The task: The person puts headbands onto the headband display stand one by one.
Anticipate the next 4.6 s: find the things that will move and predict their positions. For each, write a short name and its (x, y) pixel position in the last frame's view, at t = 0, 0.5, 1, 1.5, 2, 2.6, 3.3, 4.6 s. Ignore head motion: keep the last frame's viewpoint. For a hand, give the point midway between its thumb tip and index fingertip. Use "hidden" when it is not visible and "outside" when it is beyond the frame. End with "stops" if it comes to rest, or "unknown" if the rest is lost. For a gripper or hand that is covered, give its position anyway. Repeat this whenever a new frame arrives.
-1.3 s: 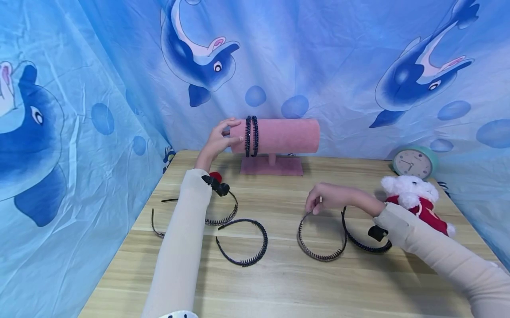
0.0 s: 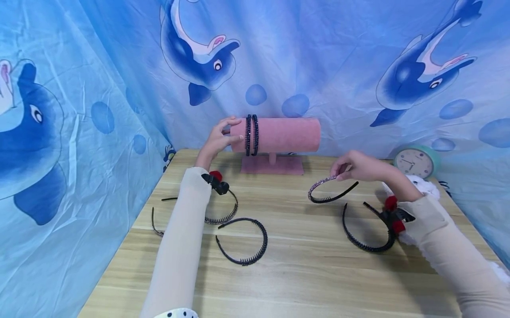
pink rhinestone toothed headband: (330, 189) (328, 174) (319, 166) (325, 164) (337, 161) (350, 142) (331, 133) (317, 134)
right hand: (332, 180) (338, 163) (338, 163) (344, 161) (355, 158) (365, 146) (336, 140) (316, 145)

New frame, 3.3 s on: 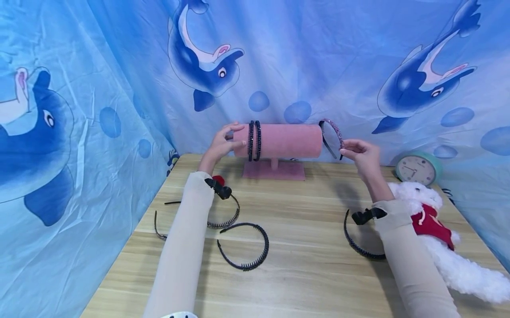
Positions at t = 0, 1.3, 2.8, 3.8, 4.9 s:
pink rhinestone toothed headband: (332, 139) (319, 140) stops
right hand: (338, 146) (318, 150) (316, 126) (311, 133) (311, 138)

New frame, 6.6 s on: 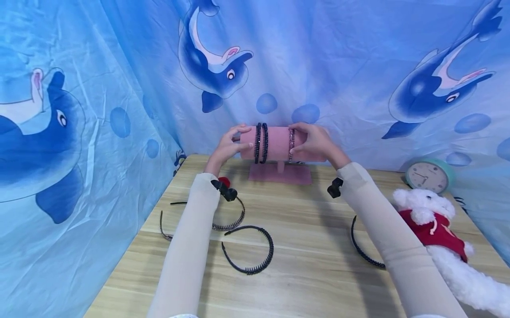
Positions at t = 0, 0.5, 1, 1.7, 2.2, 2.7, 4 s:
pink rhinestone toothed headband: (292, 144) (283, 144) (277, 144) stops
right hand: (286, 139) (279, 138) (272, 137) (268, 138) (268, 138) (268, 138) (268, 217)

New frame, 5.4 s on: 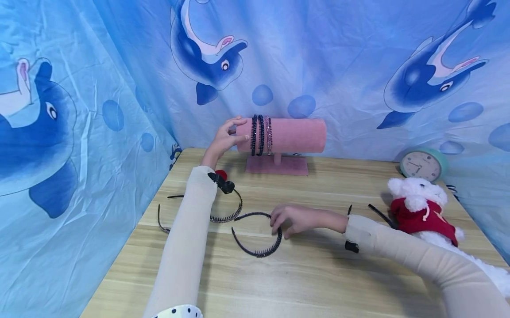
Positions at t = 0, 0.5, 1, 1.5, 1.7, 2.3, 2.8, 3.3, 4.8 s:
black toothed headband: (257, 234) (267, 229) (271, 224) (283, 207) (286, 203) (302, 186) (323, 174) (341, 163) (336, 141)
right hand: (275, 238) (284, 234) (287, 231) (292, 213) (295, 205) (306, 183) (326, 167) (346, 154) (339, 133)

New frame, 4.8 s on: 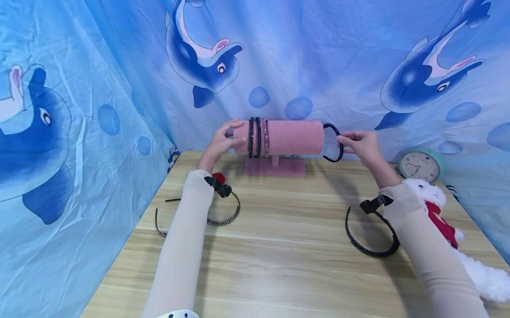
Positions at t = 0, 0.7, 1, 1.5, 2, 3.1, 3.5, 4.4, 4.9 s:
black toothed headband: (333, 142) (327, 137) (325, 137) (323, 137) (323, 137) (322, 138) stops
right hand: (336, 134) (326, 128) (322, 128) (320, 130) (321, 132) (317, 131) stops

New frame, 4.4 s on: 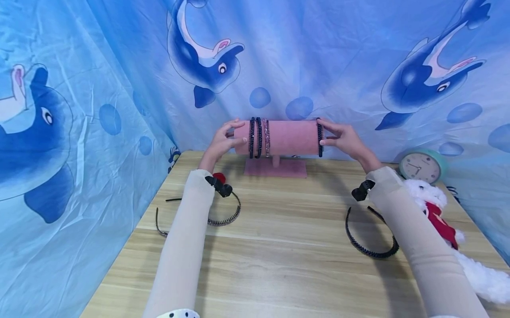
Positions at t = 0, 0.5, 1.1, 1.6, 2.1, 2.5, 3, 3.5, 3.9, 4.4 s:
black toothed headband: (320, 138) (319, 137) (318, 137) (317, 138) (305, 138) (306, 138) (307, 138) (300, 138) (292, 138) (286, 139)
right hand: (316, 130) (314, 131) (314, 133) (312, 133) (300, 134) (301, 134) (302, 135) (294, 135) (286, 134) (281, 132)

